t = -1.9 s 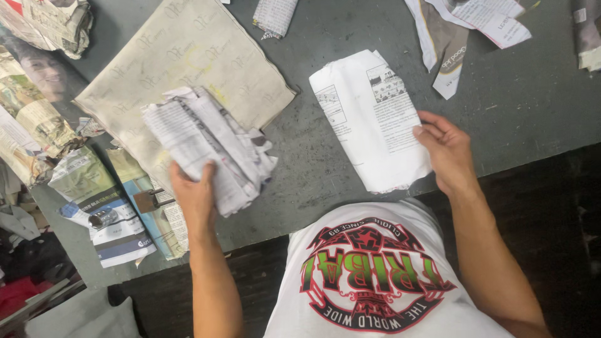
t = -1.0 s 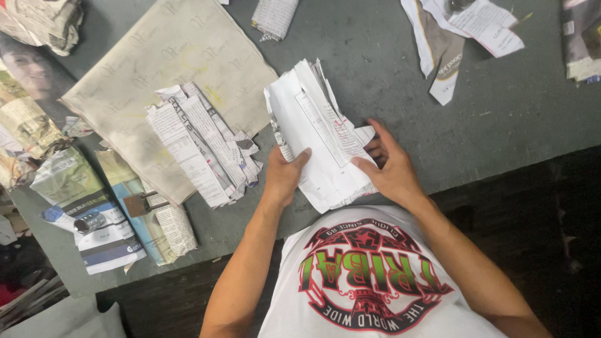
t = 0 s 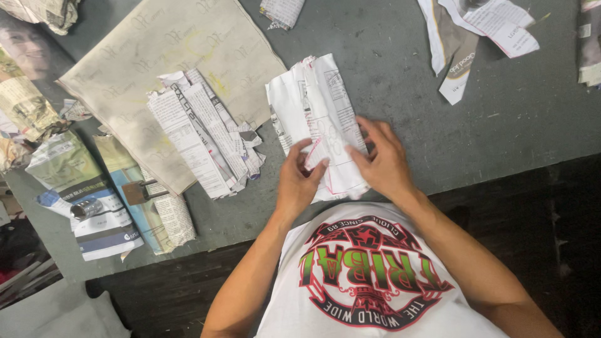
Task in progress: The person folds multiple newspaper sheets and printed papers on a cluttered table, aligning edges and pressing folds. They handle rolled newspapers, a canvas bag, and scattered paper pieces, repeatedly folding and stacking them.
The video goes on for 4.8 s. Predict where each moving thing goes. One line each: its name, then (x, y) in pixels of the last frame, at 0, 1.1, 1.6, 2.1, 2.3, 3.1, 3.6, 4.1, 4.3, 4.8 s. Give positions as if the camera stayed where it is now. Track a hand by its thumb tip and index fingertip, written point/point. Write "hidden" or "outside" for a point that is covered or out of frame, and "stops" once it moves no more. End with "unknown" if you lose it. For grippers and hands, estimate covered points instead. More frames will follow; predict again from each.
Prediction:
bundle of white and newspaper pattern pieces: (317, 127) (292, 131) (265, 127) (260, 126) (275, 119) (349, 111) (352, 114) (350, 112) (354, 100) (354, 100)
wide printed pattern sheet with red lines: hidden (356, 104) (358, 103) (354, 107) (351, 107) (410, 73) stops
curved red-edged paper strip: hidden hidden hidden hidden hidden (333, 136) (293, 137) (265, 141) (326, 150) (287, 130)
left hand: (326, 161)/(311, 142) (322, 161)/(310, 141) (284, 166)/(274, 149) (281, 167)/(267, 145) (312, 162)/(276, 129) (338, 140)/(341, 136) (285, 140)/(286, 139) (248, 149)/(244, 144) (299, 163)/(300, 156) (179, 103)/(173, 97)
right hand: (352, 151)/(360, 122) (388, 119)/(381, 107) (404, 116)/(401, 111) (401, 122)/(425, 91) (400, 126)/(422, 91) (354, 158)/(369, 110) (398, 144)/(406, 101) (350, 158)/(359, 114) (325, 171)/(323, 122) (361, 147)/(357, 142)

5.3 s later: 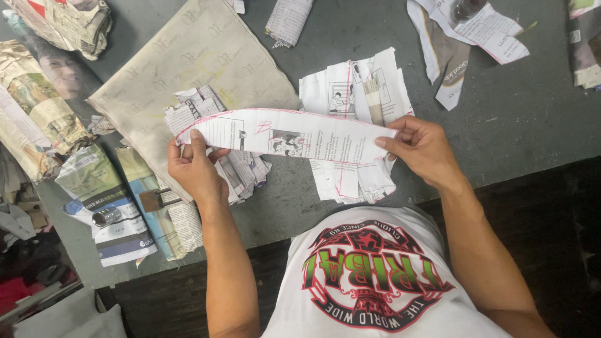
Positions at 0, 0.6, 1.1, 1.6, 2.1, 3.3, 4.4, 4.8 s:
curved red-edged paper strip: (286, 134) (328, 122) (489, 153) (473, 138) (466, 139) (419, 132) (402, 126) (405, 123)
left hand: (194, 131)/(192, 127) (221, 136)/(231, 136) (360, 196)/(364, 192) (345, 176)/(348, 172) (339, 175)/(340, 172) (302, 155)/(305, 151) (283, 148)/(286, 144) (286, 152)/(288, 149)
right hand: (381, 142)/(382, 134) (440, 112)/(437, 110) outside outside outside (554, 104)/(551, 94) (532, 103)/(549, 93) (548, 96)/(554, 86)

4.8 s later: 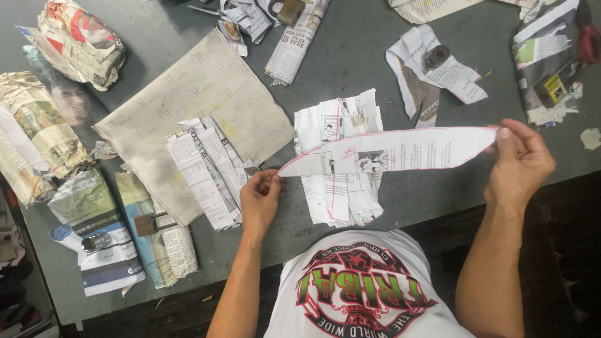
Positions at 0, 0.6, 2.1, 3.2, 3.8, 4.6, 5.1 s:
wide printed pattern sheet with red lines: hidden hidden (269, 177) (261, 176) (259, 177) (263, 176) (258, 182)
curved red-edged paper strip: (385, 152) (423, 118) (404, 141) stops
left hand: (278, 178)/(279, 175) (366, 228)/(366, 224) (252, 192)/(247, 180) (233, 186)/(227, 183) (205, 191)/(200, 184) (204, 190)/(201, 182) (208, 182)/(202, 178)
right hand: (502, 131)/(505, 122) (496, 12)/(495, 1) (330, 198)/(323, 171) stops

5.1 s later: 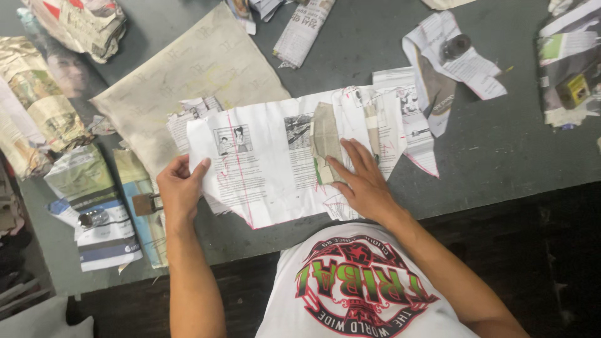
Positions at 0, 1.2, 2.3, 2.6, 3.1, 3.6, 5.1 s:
bundle of white and newspaper pattern pieces: (352, 136) (353, 143) (335, 150) (353, 150) (376, 154) (368, 152) (367, 153)
left hand: (205, 161)/(199, 156) (365, 177)/(349, 152) (312, 170)/(310, 174) (337, 164)/(352, 166) (363, 180)/(342, 155) (349, 179)/(346, 161) (300, 163)/(309, 157)
right hand: (334, 186)/(328, 158) (372, 160)/(370, 147) (357, 170)/(359, 151) (350, 193)/(379, 141) (390, 175)/(380, 162) (385, 168)/(374, 159) (376, 158)/(371, 152)

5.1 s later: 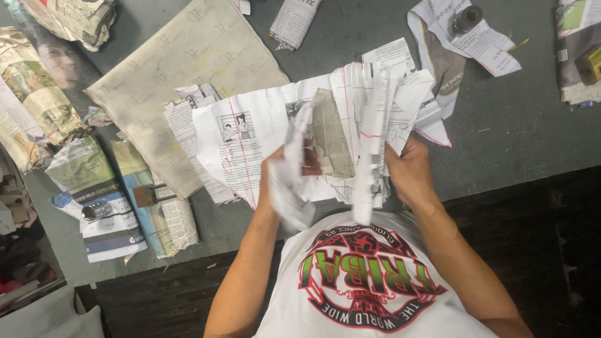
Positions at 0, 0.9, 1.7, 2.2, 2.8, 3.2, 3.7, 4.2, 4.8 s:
bundle of white and newspaper pattern pieces: (366, 136) (339, 139) (352, 116) stops
narrow white paper strip with red scribble: (291, 174) (312, 205) (335, 174) (350, 160) (336, 165) (338, 171) (332, 163) (326, 150) (325, 141)
left hand: (299, 148)/(308, 142) (311, 221)/(312, 196) (331, 178)/(330, 164) (328, 174)/(333, 168) (316, 161)/(330, 170) (326, 167)/(329, 172) (314, 157)/(318, 157) (283, 148)/(283, 141) (252, 149)/(246, 144)
right hand: (378, 141)/(373, 136) (364, 150)/(363, 129) (357, 166)/(354, 162) (391, 138)/(384, 140) (351, 176)/(342, 151) (353, 168)/(352, 159) (353, 178)/(339, 157) (361, 166)/(352, 155) (404, 154)/(401, 148)

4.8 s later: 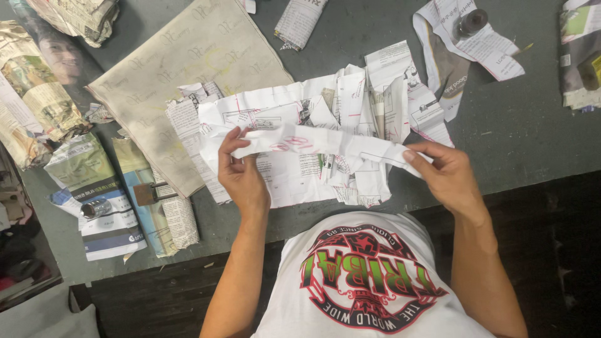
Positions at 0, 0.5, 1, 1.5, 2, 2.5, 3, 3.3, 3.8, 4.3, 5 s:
narrow white paper strip with red scribble: (329, 144) (336, 143) (352, 143) (355, 138) (355, 136) (348, 135) (334, 132) (331, 140) (378, 160) (364, 172) (365, 180)
left hand: (255, 150)/(250, 145) (257, 155)/(250, 140) (273, 169)/(267, 157) (269, 173)/(261, 144) (262, 160)/(250, 138) (244, 140)/(245, 137) (227, 141)/(229, 137) (225, 150)/(221, 142) (371, 168)/(367, 146) (365, 179)/(363, 175) (371, 190)/(367, 180)
right hand: (407, 157)/(403, 151) (427, 151)/(426, 142) (449, 140)/(450, 123) (454, 141)/(456, 118) (467, 138)/(471, 129) (461, 148)/(458, 134) (459, 143)/(461, 122) (456, 138)/(454, 126) (405, 151)/(402, 146) (378, 173)/(376, 161) (380, 185)/(383, 179)

